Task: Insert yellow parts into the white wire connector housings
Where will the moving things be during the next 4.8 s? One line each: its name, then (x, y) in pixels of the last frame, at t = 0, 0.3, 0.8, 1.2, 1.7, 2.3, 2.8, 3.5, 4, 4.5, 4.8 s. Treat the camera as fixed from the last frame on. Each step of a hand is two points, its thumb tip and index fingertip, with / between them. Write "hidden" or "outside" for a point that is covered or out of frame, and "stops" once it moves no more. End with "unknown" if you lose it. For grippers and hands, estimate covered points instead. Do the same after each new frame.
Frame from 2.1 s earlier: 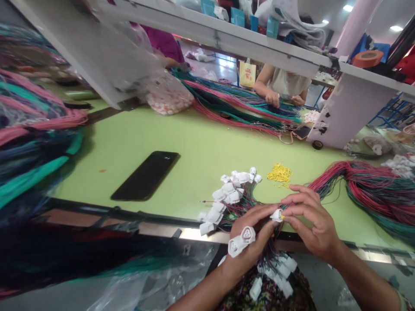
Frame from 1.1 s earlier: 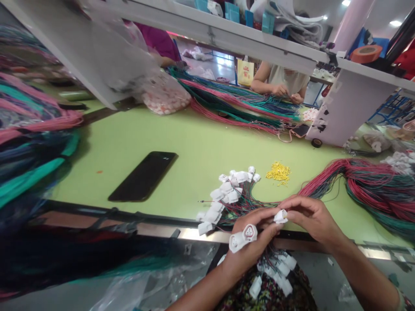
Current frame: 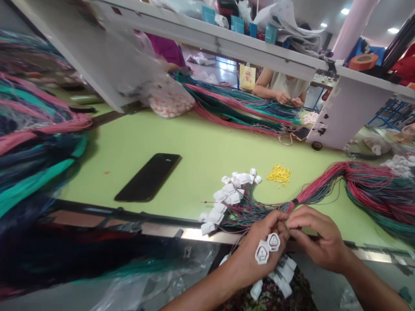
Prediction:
small yellow insert: hidden hidden hidden hidden hidden (282, 207) (288, 210) (286, 216) hidden hidden hidden
left hand: (287, 236)/(293, 224) (283, 243)/(295, 228) (290, 235)/(291, 222) (285, 225)/(285, 216) (276, 209)/(274, 206) (276, 206)/(273, 206) (278, 216)/(279, 207) (279, 222)/(282, 209) (283, 226)/(286, 214) (277, 206)/(285, 208) (289, 209)/(298, 215)
right hand: (294, 232)/(287, 231) (284, 243)/(275, 233) (296, 194)/(294, 194) (288, 189)/(288, 191) (284, 206)/(285, 208) (286, 208)/(282, 209) (288, 212)/(287, 210) (287, 218)/(287, 216) (286, 218)/(288, 215) (300, 261)/(297, 262) (297, 270)/(295, 263)

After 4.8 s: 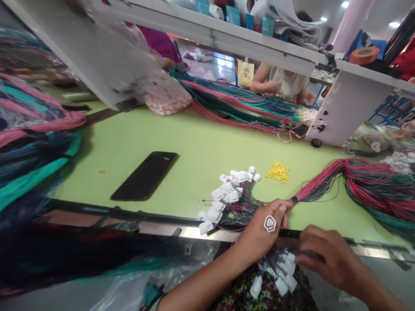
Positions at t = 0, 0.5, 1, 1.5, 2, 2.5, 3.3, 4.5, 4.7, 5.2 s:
small yellow insert: hidden hidden hidden hidden (283, 200) (282, 200) (285, 211) stops
left hand: (288, 207)/(297, 213) (287, 223)/(285, 212) (283, 217)/(281, 211) (272, 202)/(272, 202) (275, 204)/(275, 205) (277, 206)/(275, 207) (281, 214)/(279, 208) (282, 221)/(281, 212) (281, 220)/(282, 212) (280, 224)/(281, 215)
right hand: (296, 267)/(294, 261) (292, 215)/(290, 214) (280, 185)/(278, 185) (284, 200)/(279, 201) (282, 203)/(285, 200) (282, 202)/(284, 200) (289, 212)/(284, 211) (285, 215)/(288, 208) (285, 215)/(288, 209) (283, 217)/(286, 213)

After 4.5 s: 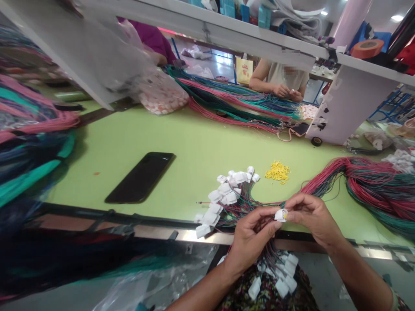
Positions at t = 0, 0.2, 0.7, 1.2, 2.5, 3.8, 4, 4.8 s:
multicolored wire bundle with white connectors: (263, 217) (263, 217) (264, 218) (264, 218) (264, 220) (252, 221) (253, 220) (258, 209)
left hand: (282, 223)/(281, 214) (281, 223)/(281, 214) (280, 226)/(281, 217) (280, 223)/(280, 214) (275, 219)/(275, 209) (221, 256)/(238, 240) (216, 252)/(235, 238) (240, 218)/(243, 207)
right hand: (285, 217)/(287, 210) (285, 217)/(288, 211) (283, 219)/(285, 215) (284, 212)/(282, 214) (289, 220)/(273, 211) (256, 230)/(246, 219) (249, 222)/(236, 214) (248, 216)/(248, 199)

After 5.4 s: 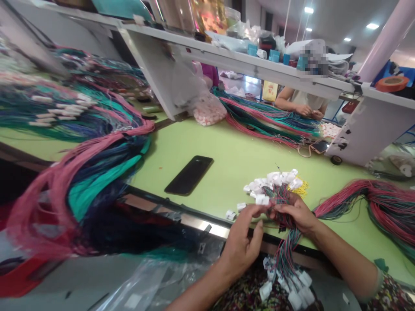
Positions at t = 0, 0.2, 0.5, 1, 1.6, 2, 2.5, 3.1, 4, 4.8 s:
multicolored wire bundle with white connectors: (285, 213) (287, 211) (288, 211) (290, 215) (293, 208) (291, 207) (285, 212) (290, 215) (289, 218) (288, 220)
left hand: (261, 223)/(268, 208) (259, 213)/(267, 205) (261, 208)/(273, 195) (254, 211)/(264, 208) (272, 216)/(281, 201) (287, 208)/(287, 200) (293, 198)/(293, 193) (286, 187)/(291, 207) (295, 196)/(293, 198) (289, 195)/(287, 197)
right hand: (274, 207)/(273, 205) (280, 203)/(278, 206) (276, 202)/(280, 206) (280, 193)/(277, 197) (288, 193)/(284, 200) (282, 195)/(280, 204) (271, 211)/(263, 209) (294, 195)/(295, 194) (297, 198)/(295, 194) (302, 198)/(298, 200)

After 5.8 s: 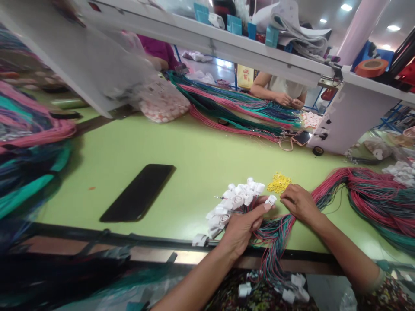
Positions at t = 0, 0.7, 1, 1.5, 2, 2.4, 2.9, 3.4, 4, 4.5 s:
small yellow insert: hidden (280, 202) (279, 210) (278, 211) hidden hidden hidden hidden hidden hidden
left hand: (272, 203)/(270, 200) (272, 210)/(267, 203) (274, 216)/(269, 206) (272, 217)/(271, 210) (274, 218)/(270, 211) (263, 206)/(266, 199) (269, 207)/(273, 218) (271, 204)/(273, 205) (264, 205)/(262, 202) (265, 204)/(262, 203)
right hand: (281, 199)/(280, 201) (282, 201)/(278, 203) (282, 210)/(276, 211) (282, 212)/(277, 214) (278, 214)/(277, 212) (293, 261)/(288, 250) (280, 222)/(281, 203) (284, 206)/(277, 198) (285, 192)/(284, 193) (275, 198)/(273, 198)

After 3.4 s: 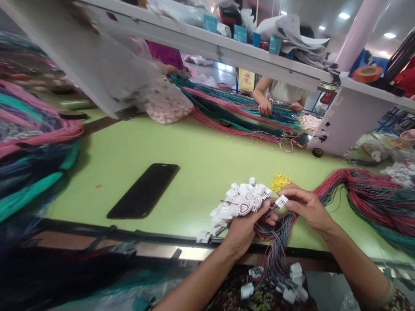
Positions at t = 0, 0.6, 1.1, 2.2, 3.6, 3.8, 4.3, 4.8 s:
left hand: (273, 202)/(275, 203) (266, 202)/(264, 200) (267, 202)/(264, 201) (267, 202)/(266, 200) (263, 205)/(264, 204) (263, 204)/(261, 204) (269, 205)/(267, 203) (268, 205)/(267, 204)
right hand: (286, 204)/(279, 196) (286, 192)/(285, 193) (276, 198)/(274, 198) (279, 203)/(277, 206) (264, 219)/(263, 224) (265, 219)/(264, 223) (276, 209)/(275, 209) (278, 209)/(275, 210)

